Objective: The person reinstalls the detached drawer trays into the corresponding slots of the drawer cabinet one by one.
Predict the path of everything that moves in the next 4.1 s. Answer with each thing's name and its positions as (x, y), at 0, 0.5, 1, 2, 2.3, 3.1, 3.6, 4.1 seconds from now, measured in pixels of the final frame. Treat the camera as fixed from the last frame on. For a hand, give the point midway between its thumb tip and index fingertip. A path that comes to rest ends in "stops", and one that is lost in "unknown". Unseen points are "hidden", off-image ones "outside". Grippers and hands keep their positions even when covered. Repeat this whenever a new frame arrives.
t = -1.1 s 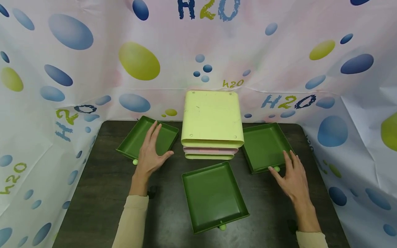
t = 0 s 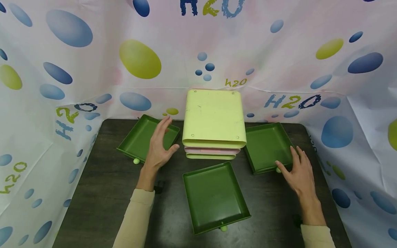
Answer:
left hand: (174, 132) (178, 131) (180, 128) (186, 127) stops
right hand: (286, 154) (289, 152) (290, 150) (291, 148) (292, 148) (294, 149) (295, 151) (297, 152)

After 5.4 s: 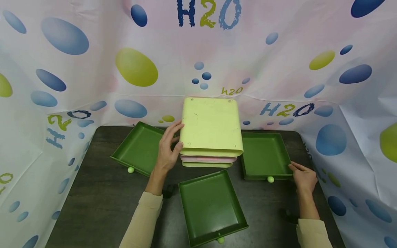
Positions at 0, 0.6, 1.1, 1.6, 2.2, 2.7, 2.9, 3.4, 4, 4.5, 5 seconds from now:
green drawer tray with round knob: (265, 155) (268, 155) (270, 156) (271, 159) (274, 165) (274, 170) (275, 171) (275, 177) (275, 185) (275, 193) (271, 194)
right hand: (292, 164) (295, 168) (298, 168) (300, 171) (304, 178) (305, 183) (306, 185) (308, 192) (311, 201) (313, 210) (310, 210)

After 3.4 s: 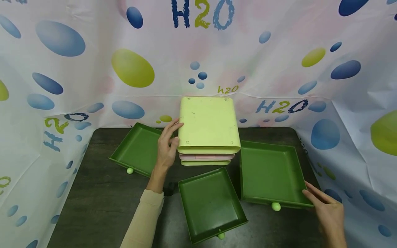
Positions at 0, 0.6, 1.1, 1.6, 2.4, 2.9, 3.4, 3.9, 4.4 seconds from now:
green drawer tray with round knob: (272, 173) (272, 181) (273, 188) (268, 189) (250, 189) (242, 191) (233, 192) (227, 192) (220, 187)
right hand: (304, 186) (307, 194) (309, 203) (306, 204) (287, 202) (279, 202) (270, 201) (264, 200) (257, 196)

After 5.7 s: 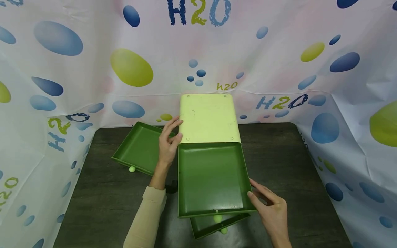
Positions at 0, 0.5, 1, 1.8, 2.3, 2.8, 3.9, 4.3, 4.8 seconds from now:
green drawer tray with round knob: (213, 178) (213, 173) (213, 169) (213, 166) (214, 164) (214, 163) (211, 159) stops
right hand: (249, 186) (248, 182) (247, 178) (245, 173) (245, 171) (245, 170) (243, 163) (239, 166) (238, 166)

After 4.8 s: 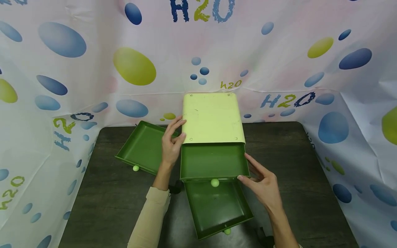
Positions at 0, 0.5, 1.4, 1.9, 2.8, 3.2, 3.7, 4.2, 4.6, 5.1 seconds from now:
green drawer tray with round knob: (214, 155) (214, 154) (214, 153) (214, 152) (214, 150) (213, 150) stops
right hand: (242, 166) (243, 161) (243, 158) (243, 153) (242, 146) (240, 144) (240, 141) (239, 140) stops

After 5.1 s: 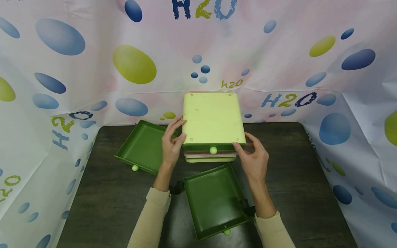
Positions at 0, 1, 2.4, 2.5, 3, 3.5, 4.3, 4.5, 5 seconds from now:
right hand: (239, 138) (244, 147) (246, 159) (246, 160) (245, 167) (243, 171) (240, 179) (240, 181) (239, 185)

